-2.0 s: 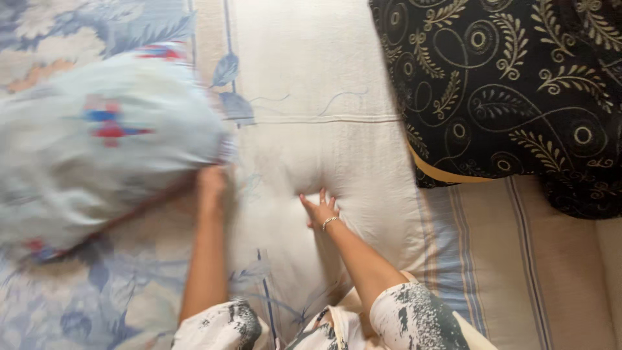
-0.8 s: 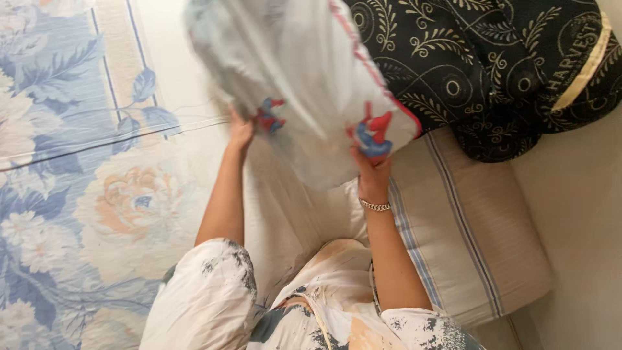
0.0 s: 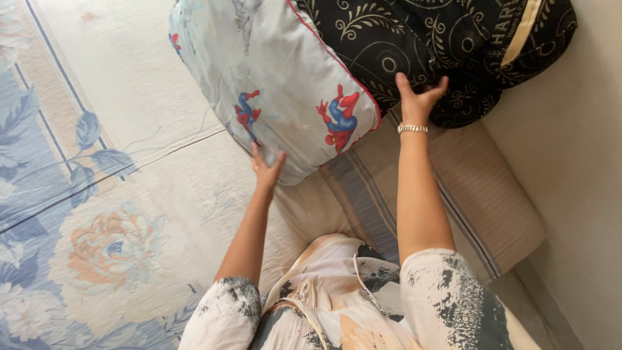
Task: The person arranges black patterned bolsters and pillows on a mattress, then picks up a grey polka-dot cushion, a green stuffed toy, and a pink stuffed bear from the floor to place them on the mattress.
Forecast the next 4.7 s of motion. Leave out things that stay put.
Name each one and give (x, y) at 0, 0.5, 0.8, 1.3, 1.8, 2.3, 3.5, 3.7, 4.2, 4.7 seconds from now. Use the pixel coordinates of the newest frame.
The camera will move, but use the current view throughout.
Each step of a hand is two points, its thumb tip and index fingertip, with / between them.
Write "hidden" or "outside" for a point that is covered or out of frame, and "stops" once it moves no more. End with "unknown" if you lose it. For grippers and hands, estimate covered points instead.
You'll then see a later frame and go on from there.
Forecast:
light blue Spider-Man pillow: (272, 78) (271, 54) (278, 56) (286, 106) stops
black leaf-patterned pillow: (374, 49) (359, 44) (363, 43) (383, 92) stops
left hand: (286, 156)/(253, 143) (275, 101)/(256, 86) (303, 139)/(271, 123) (304, 227)/(287, 201) (306, 244)/(305, 215) (326, 230)/(316, 222) outside outside outside outside
right hand: (401, 75)/(446, 77) (386, 102)/(399, 92) (369, 113)/(382, 98) (363, 156)/(360, 152) (386, 198)/(381, 196) (423, 229)/(418, 229) (470, 340)/(461, 342) outside outside outside

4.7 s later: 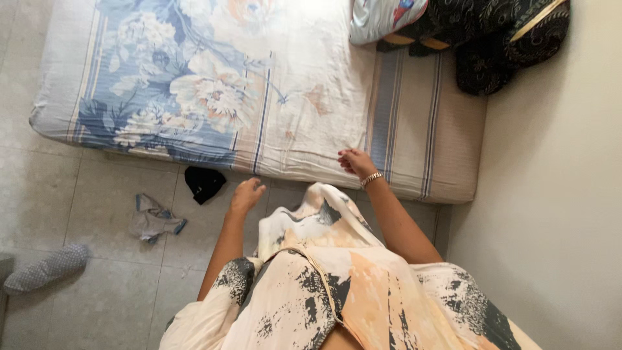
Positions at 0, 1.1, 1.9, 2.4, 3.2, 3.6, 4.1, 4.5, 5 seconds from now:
left hand: (264, 186)/(258, 179) (328, 194)/(325, 192) (337, 183)/(331, 188) (334, 195)/(329, 203) (279, 215)/(275, 219) (235, 233)/(234, 234) (180, 241)/(181, 245) (120, 220)/(121, 223) (61, 269)/(66, 273)
right hand: (344, 149)/(340, 151) (389, 188)/(386, 190) (371, 187)/(368, 196) (369, 195)/(369, 202) (345, 182)/(345, 184) (294, 175)/(294, 179) (234, 152)/(235, 156) (152, 140)/(155, 145) (51, 209)/(60, 213)

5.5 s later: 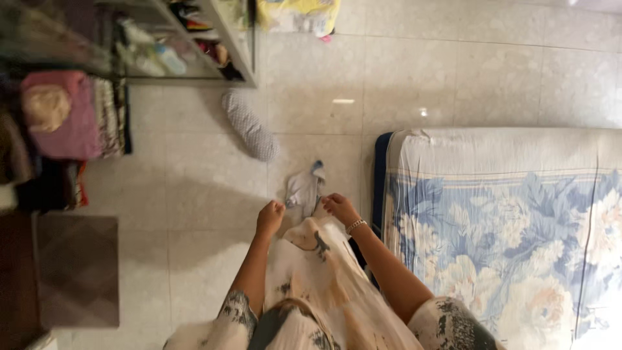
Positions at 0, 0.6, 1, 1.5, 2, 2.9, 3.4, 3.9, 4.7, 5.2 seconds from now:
grey polka-dot cushion: (250, 125) (250, 125) (247, 127) (322, 114) (362, 169) (349, 248) (410, 311) outside outside outside
left hand: (286, 204)/(281, 205) (276, 153)/(269, 154) (267, 146)/(257, 149) (306, 129)/(306, 122) (348, 175)/(350, 153) (339, 141)/(341, 142) (410, 323)/(405, 307) outside outside outside
right hand: (324, 197)/(323, 201) (310, 155)/(306, 157) (306, 157)/(302, 159) (338, 135)/(336, 136) (394, 166)/(398, 171) (376, 243)/(373, 240) outside/(421, 343) outside outside outside

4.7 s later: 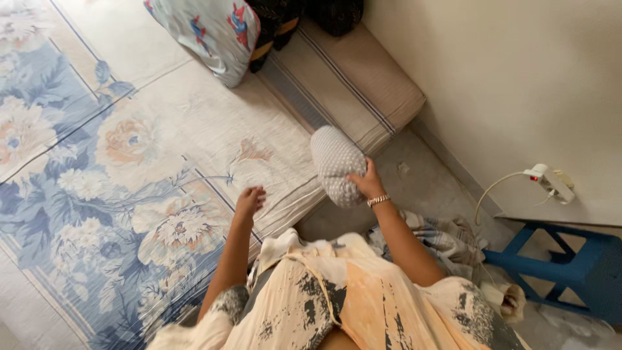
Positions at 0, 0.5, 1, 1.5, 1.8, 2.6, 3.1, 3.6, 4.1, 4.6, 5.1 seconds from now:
grey polka-dot cushion: (339, 165) (358, 116) (368, 59) (383, 50) (383, 50) (383, 50) (383, 50) hidden hidden hidden hidden
left hand: (259, 185)/(262, 186) (284, 149)/(280, 150) (313, 127)/(308, 131) (316, 129)/(311, 133) (315, 128)/(307, 130) (269, 320)/(267, 322) outside outside outside outside outside
right hand: (348, 178)/(363, 158) (369, 115)/(383, 102) (385, 52)/(393, 32) (388, 66)/(392, 61) (349, 107)/(346, 106) (285, 210)/(282, 210) (253, 281)/(251, 278) (151, 349)/(153, 347) outside outside outside

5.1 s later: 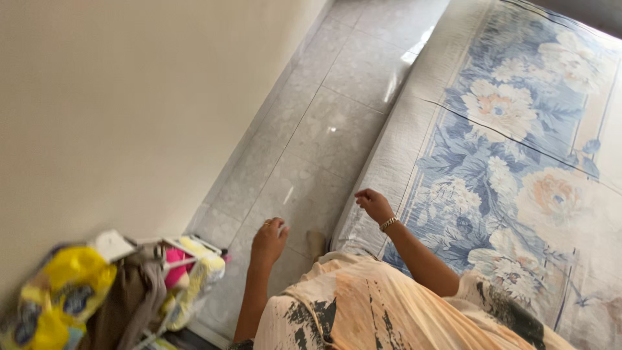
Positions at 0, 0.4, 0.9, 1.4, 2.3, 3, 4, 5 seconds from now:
left hand: (286, 228)/(281, 223) (263, 148)/(258, 146) (293, 41)/(292, 38) outside outside outside outside outside
right hand: (360, 197)/(356, 195) (359, 114)/(357, 114) (376, 71)/(375, 71) (422, 23)/(419, 25) outside outside outside outside

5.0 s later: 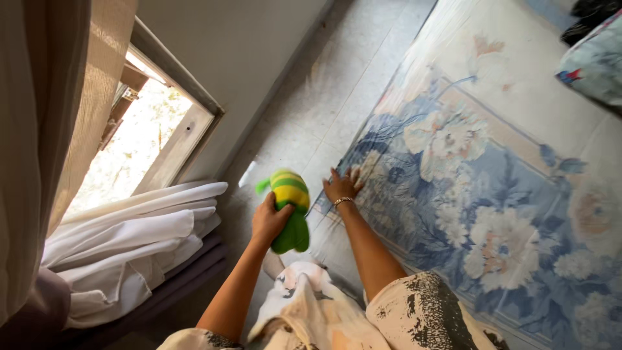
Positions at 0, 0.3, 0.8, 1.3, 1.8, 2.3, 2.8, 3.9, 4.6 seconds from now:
green and yellow striped stuffed toy: (290, 207) (310, 197) (332, 122) (351, 126) (432, 80) outside outside outside outside
left hand: (291, 206)/(278, 198) (313, 210)/(300, 201) (331, 197)/(330, 199) outside/(299, 8) (336, 18)/(335, 27) outside outside outside outside
right hand: (323, 178)/(333, 166) (316, 181)/(321, 165) (339, 120)/(352, 97) (348, 120)/(360, 110) (441, 67)/(454, 74) outside outside outside outside

